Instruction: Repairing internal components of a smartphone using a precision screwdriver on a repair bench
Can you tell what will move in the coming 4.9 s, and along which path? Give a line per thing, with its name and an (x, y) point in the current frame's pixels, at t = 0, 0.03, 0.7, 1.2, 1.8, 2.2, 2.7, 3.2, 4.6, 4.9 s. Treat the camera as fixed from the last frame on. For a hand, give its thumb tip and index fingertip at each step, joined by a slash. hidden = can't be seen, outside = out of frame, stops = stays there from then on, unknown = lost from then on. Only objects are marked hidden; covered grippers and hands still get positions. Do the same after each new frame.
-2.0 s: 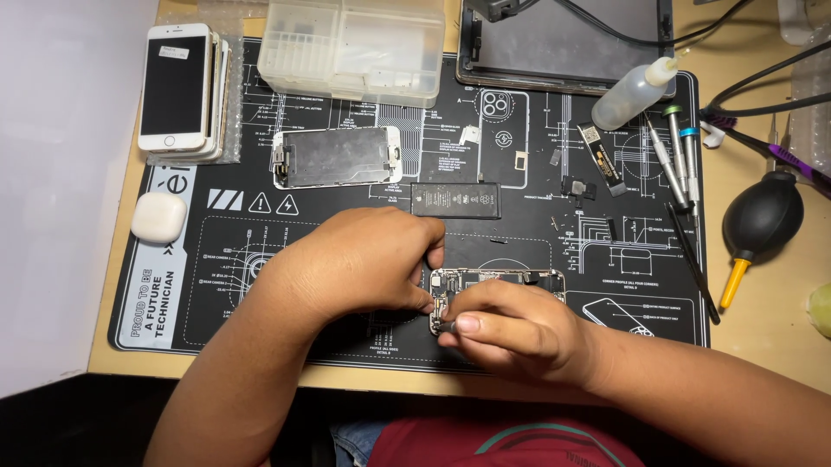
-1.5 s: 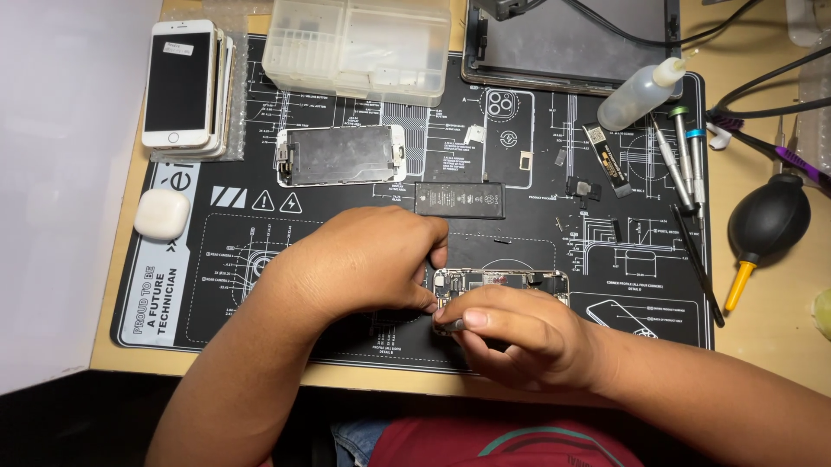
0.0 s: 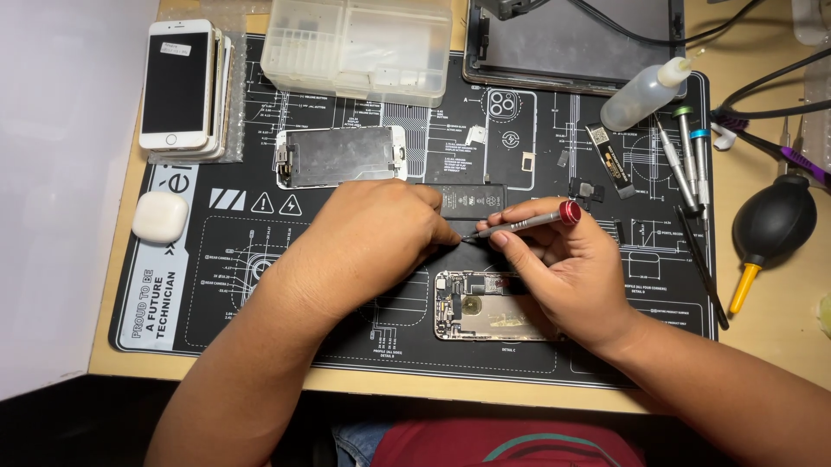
red-capped precision screwdriver: (522, 224) (522, 224) (547, 226) (461, 337) (452, 344) (452, 356) (448, 335) (450, 328) (519, 227) (524, 227)
left hand: (432, 248)/(445, 253) (432, 248)/(444, 253) (426, 245)/(434, 248) (429, 317)/(421, 280) (427, 318)/(420, 278) (427, 317)/(419, 279) (430, 320)/(418, 279) (430, 319)/(418, 280) (424, 234)/(434, 245) (421, 240)/(435, 251)
right hand: (499, 242)/(506, 218) (499, 242)/(507, 219) (515, 246)/(546, 188) (468, 345)/(480, 334) (455, 366)/(441, 335) (453, 390)/(434, 336) (465, 359)/(460, 338) (458, 337)/(471, 323) (498, 238)/(500, 226) (501, 236)/(506, 224)

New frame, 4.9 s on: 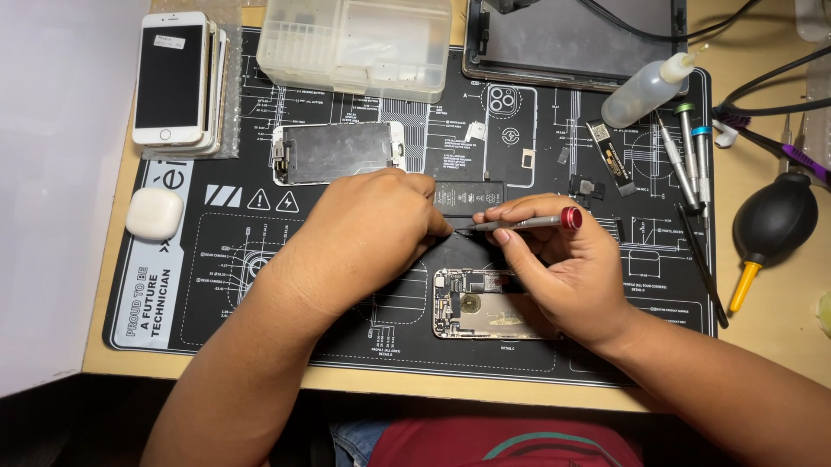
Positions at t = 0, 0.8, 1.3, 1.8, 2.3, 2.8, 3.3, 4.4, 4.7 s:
red-capped precision screwdriver: (525, 224) (466, 313) (461, 313) (447, 322) (450, 315) (454, 316) (459, 311) (529, 246) (534, 209)
left hand: (420, 237)/(435, 249) (423, 308)/(415, 277) (424, 310)/(414, 276) (424, 306)/(413, 275) (428, 311)/(414, 277) (425, 310)/(415, 276) (423, 306)/(412, 275) (419, 284)/(417, 271) (427, 229)/(427, 228)
right hand: (501, 234)/(507, 222) (464, 328)/(494, 307) (461, 326)/(485, 304) (456, 327)/(449, 317) (473, 333)/(473, 312) (465, 327)/(476, 310) (452, 319)/(467, 295) (509, 268)/(565, 188) (517, 219)/(523, 204)

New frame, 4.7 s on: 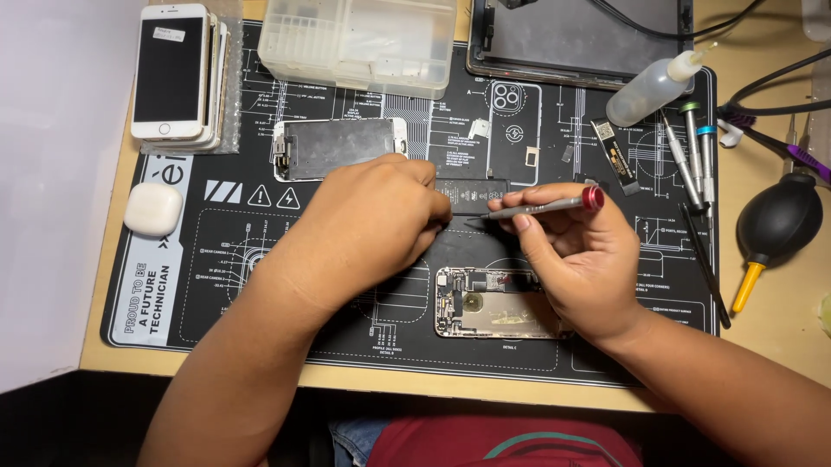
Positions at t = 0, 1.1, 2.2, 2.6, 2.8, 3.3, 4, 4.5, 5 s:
red-capped precision screwdriver: (538, 208) (545, 218) (528, 252) (530, 252) (529, 254) (534, 251) (552, 240) (551, 242) (523, 300)
left hand: (429, 227)/(428, 226) (425, 225)/(426, 229) (446, 302)/(426, 309) (440, 306)/(422, 310) (448, 326)/(424, 320) (450, 302)/(426, 299) (432, 229)/(416, 233) (437, 219)/(421, 214) (408, 303)/(419, 291)
right hand: (521, 218)/(526, 203) (526, 227)/(535, 215) (512, 276)/(554, 185) (513, 274)/(553, 187) (513, 272)/(553, 188) (515, 271)/(556, 188) (534, 255)/(581, 178) (534, 255)/(582, 177) (503, 319)/(599, 247)

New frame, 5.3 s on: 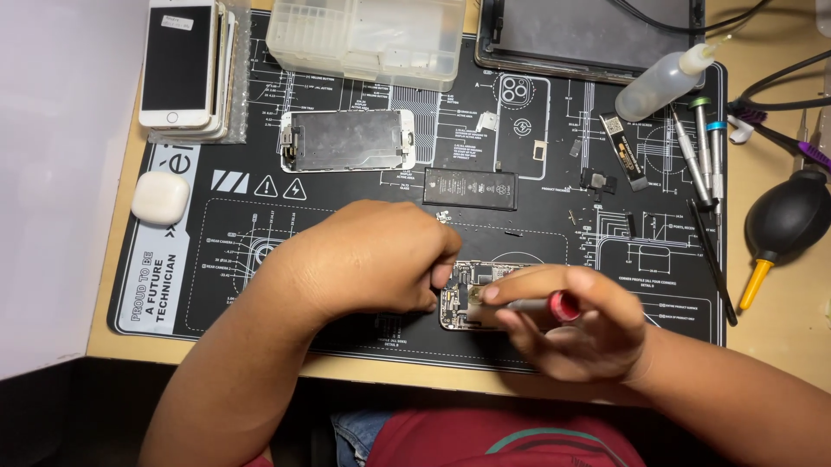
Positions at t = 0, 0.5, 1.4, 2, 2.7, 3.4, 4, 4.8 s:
red-capped precision screwdriver: (530, 305) (534, 296) (525, 277) (523, 275) (562, 246) (590, 208) (591, 222) (636, 211)
opened smartphone chassis: (506, 297) (506, 297) (509, 314) (510, 320) (518, 288) (516, 226) (512, 232) (503, 250)
left hand: (423, 289)/(424, 284) (429, 308)/(435, 286) (437, 326)/(459, 261) (437, 328)/(460, 257) (463, 256)/(514, 196) (506, 218)/(481, 207) (514, 215)/(476, 205) (512, 266)/(483, 222)
right hand: (511, 319)/(582, 281) (549, 289)/(522, 288) (515, 293)/(495, 281) (510, 291)/(504, 283) (542, 253)/(547, 266) (562, 220)/(575, 236) (562, 236)/(557, 223) (604, 214)/(592, 215)

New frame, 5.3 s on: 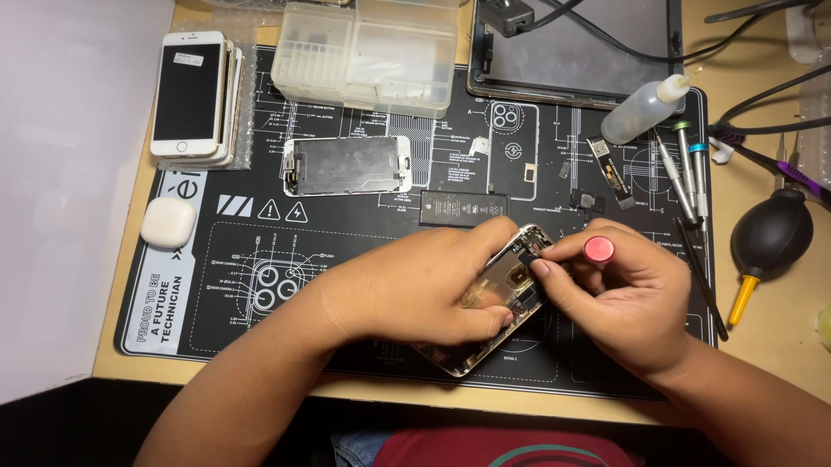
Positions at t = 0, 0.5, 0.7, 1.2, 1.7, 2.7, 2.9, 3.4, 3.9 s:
red-capped precision screwdriver: (599, 259) (584, 262) (583, 256) (584, 257) (576, 257) (579, 256) (578, 256) (623, 272) (564, 308)
opened smartphone chassis: (491, 300) (508, 286) (513, 278) (516, 275) (519, 271) (522, 272) (522, 273) (500, 236) (499, 238)
left hand: (501, 319)/(492, 269) (507, 310)/(495, 267) (505, 305)/(499, 261) (505, 299)/(500, 256) (506, 299)/(504, 252) (507, 300)/(506, 257) (509, 299)/(512, 249) (521, 239)/(492, 203) (518, 242)/(495, 204)
right hand: (540, 261)/(547, 259) (536, 255)/(542, 255) (538, 256)/(547, 256) (537, 252)/(546, 253) (537, 256)/(550, 255) (539, 252)/(552, 254) (538, 250)/(550, 256) (564, 265)/(574, 263) (532, 296)/(519, 273)

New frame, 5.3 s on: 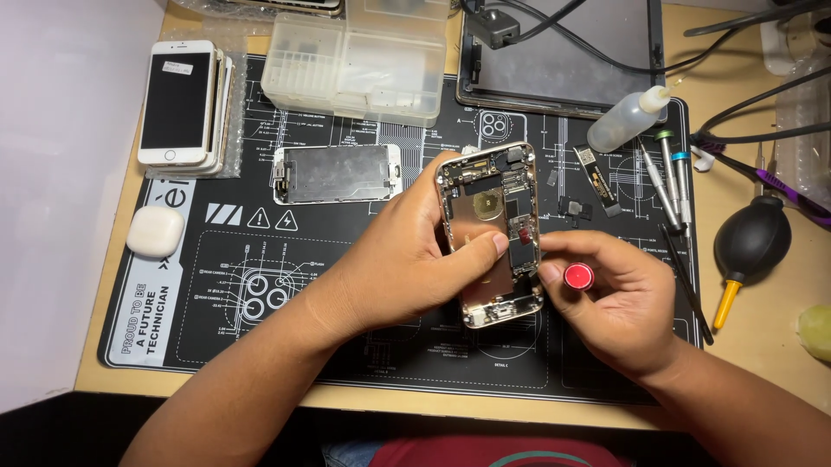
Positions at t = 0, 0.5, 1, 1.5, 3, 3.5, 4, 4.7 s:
red-capped precision screwdriver: (579, 279) (573, 273) (564, 269) (703, 286) (630, 293) (595, 302) (606, 294) (619, 286)
opened smartphone chassis: (490, 236) (487, 257) (482, 287) (492, 329) (494, 350) (494, 349) stops
left hand: (500, 239)/(495, 192) (486, 225)/(484, 175) (487, 251)/(511, 204) (500, 282)/(534, 252) (519, 309)/(537, 274) (516, 314)/(527, 276) (516, 308)/(535, 272) (518, 302)/(536, 271)
right hand: (544, 277)/(543, 243) (547, 278)/(543, 254) (549, 276)/(547, 272) (730, 296)/(710, 270) (578, 299)/(696, 308) (550, 327)/(658, 315) (593, 308)/(677, 316) (563, 286)/(693, 298)

